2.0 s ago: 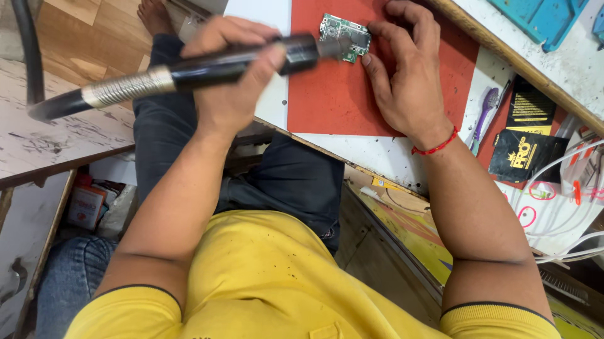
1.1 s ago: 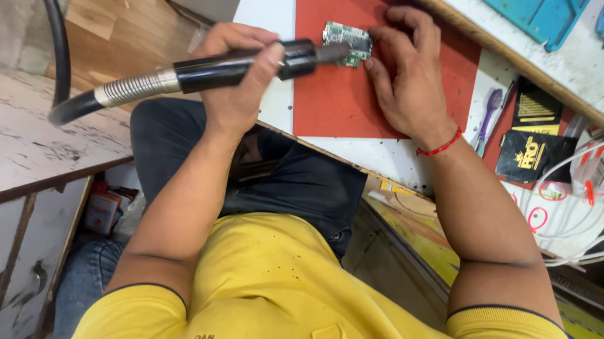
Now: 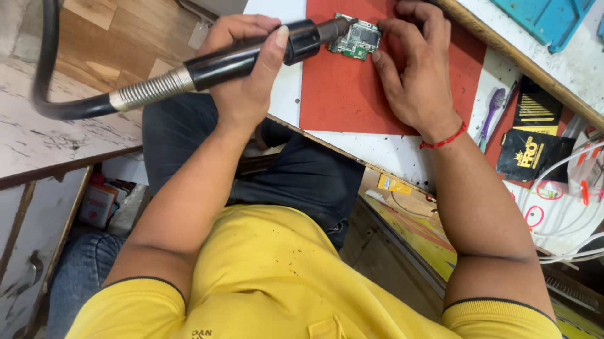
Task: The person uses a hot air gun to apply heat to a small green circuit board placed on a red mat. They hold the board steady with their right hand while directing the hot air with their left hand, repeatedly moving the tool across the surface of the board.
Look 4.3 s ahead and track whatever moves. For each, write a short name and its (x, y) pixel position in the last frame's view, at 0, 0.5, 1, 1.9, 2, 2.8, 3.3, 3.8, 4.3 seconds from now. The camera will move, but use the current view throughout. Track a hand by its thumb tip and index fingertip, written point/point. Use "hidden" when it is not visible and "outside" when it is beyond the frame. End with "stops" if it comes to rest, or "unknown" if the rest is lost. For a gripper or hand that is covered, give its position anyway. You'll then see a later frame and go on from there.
black hot air gun with hose: (231, 62) (238, 54) (244, 65) (241, 65) (241, 65) (235, 48) (233, 54) (245, 66) (236, 69)
left hand: (288, 47)/(270, 46) (288, 39)/(269, 37) (294, 45)/(274, 43) (288, 43)/(270, 44) (289, 39)/(270, 41) (282, 31)/(263, 37) (274, 35)/(258, 37) (284, 39)/(268, 43) (284, 41)/(267, 42)

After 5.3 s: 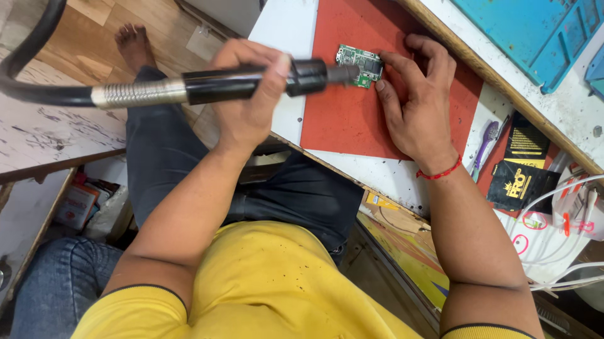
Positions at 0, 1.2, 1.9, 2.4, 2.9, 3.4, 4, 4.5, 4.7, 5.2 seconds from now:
black hot air gun with hose: (236, 84) (249, 95) (253, 92) (247, 85) (242, 80) (243, 78) (239, 86) (238, 73) (241, 80) (244, 76)
left hand: (283, 59)/(267, 66) (295, 72)/(278, 73) (301, 72)/(284, 71) (299, 70)/(283, 71) (293, 70)/(274, 68) (296, 73)/(278, 67) (290, 75)/(274, 68) (292, 67)/(273, 61) (291, 69)/(273, 64) (296, 70)/(279, 66)

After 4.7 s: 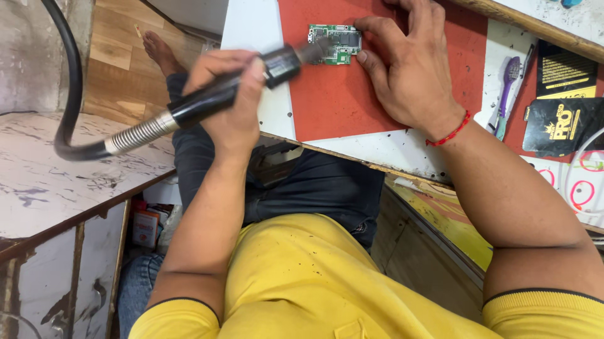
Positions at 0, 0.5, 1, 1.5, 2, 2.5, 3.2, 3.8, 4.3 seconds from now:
black hot air gun with hose: (217, 95) (218, 91) (214, 89) (214, 84) (222, 104) (228, 101) (228, 100) (218, 96) (281, 135)
small green circuit board: (335, 43) (343, 47) (338, 49) (339, 45) (343, 59) (341, 47) (338, 48) (337, 47) (334, 85)
left hand: (262, 69)/(244, 69) (265, 69)/(250, 69) (260, 67)/(245, 67) (260, 64)/(243, 65) (259, 79)/(248, 81) (268, 78)/(250, 76) (267, 78)/(250, 75) (265, 76)/(247, 72) (261, 145)/(266, 123)
right hand: (368, 56)/(365, 29) (370, 52)/(363, 21) (364, 57)/(361, 29) (368, 53)/(367, 27) (370, 65)/(370, 36) (371, 60)/(369, 32) (368, 59)/(366, 31) (370, 59)/(365, 30) (348, 119)/(340, 83)

